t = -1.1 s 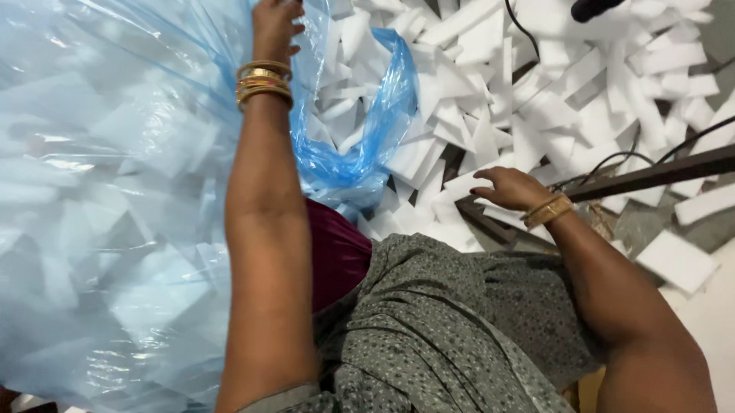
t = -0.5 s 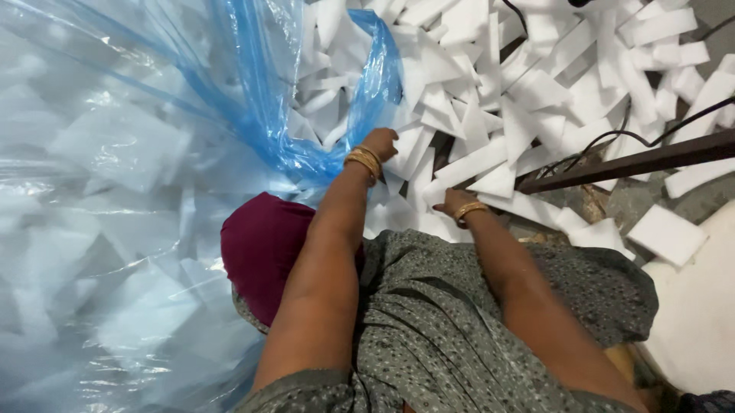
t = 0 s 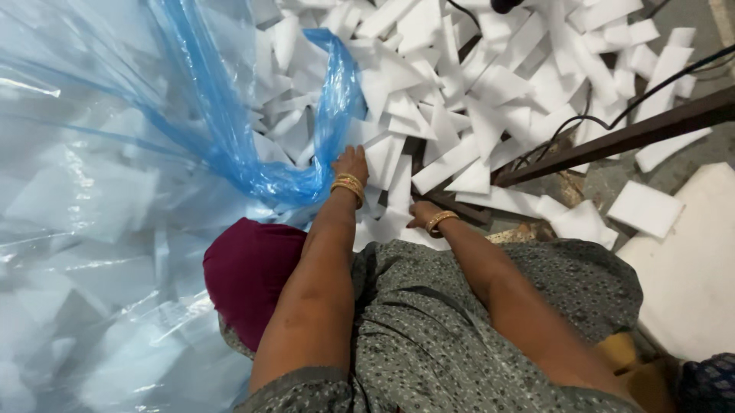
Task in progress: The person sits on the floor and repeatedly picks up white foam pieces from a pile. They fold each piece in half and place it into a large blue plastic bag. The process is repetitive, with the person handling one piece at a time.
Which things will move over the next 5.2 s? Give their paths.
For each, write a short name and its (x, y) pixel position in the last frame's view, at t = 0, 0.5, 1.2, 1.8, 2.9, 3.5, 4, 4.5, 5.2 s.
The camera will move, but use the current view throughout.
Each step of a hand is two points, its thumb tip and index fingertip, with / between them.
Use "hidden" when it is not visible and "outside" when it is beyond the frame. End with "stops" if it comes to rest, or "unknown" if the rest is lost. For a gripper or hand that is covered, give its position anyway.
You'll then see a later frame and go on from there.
long white foam strip: (399, 189) (416, 160) (361, 160) (363, 140) (379, 168) (385, 175) (409, 171) (450, 101) (450, 159)
white foam triangle: (378, 158) (379, 125) (370, 96) (373, 94) (419, 113) (427, 138) (443, 138) (480, 78) (496, 117)
left hand: (366, 174)/(360, 146) (389, 140)/(384, 137) (378, 128)/(358, 114) (345, 94)/(352, 92) (384, 121)/(392, 106) (381, 110)/(390, 86) (397, 103)/(410, 75) (440, 35)/(468, 39) (441, 88)/(445, 48)
right hand: (401, 228)/(409, 217) (424, 144)/(425, 141) (388, 118)/(395, 99) (386, 122)/(396, 107) (417, 154)/(414, 135) (446, 141)/(444, 103) (459, 139)/(454, 95) (489, 72)/(481, 42) (512, 118)/(502, 70)

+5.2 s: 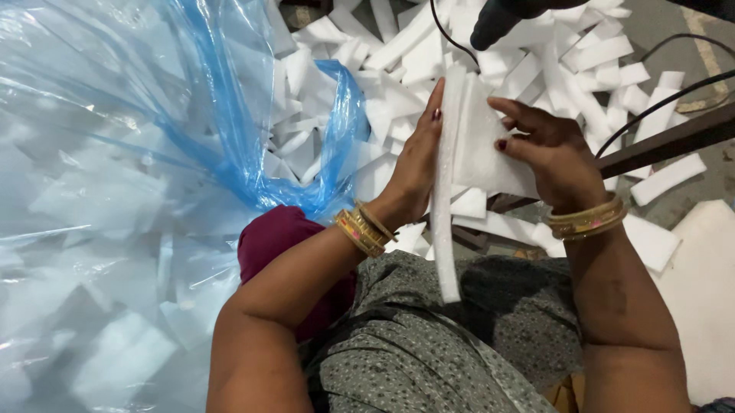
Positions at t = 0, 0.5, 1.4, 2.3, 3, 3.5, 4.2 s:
long white foam strip: (443, 184) (411, 207) (336, 169) (333, 165) (332, 150) (345, 173) (384, 194)
white foam triangle: (487, 147) (446, 163) (376, 172) (371, 174) (369, 181) (380, 197) (411, 223)
white foam triangle: (429, 161) (429, 161) (429, 161) (429, 161) (354, 119) (353, 149) (411, 166)
left hand: (436, 117)/(441, 82) (412, 147)/(410, 103) (328, 118)/(301, 88) (330, 115)/(299, 75) (326, 110)/(306, 80) (343, 117)/(330, 85) (386, 146)/(385, 114)
right hand: (501, 148)/(493, 104) (461, 164)/(452, 121) (425, 161)/(429, 145) (425, 174)/(429, 161) (415, 150)/(408, 121) (404, 165)/(411, 140) (433, 144)/(429, 117)

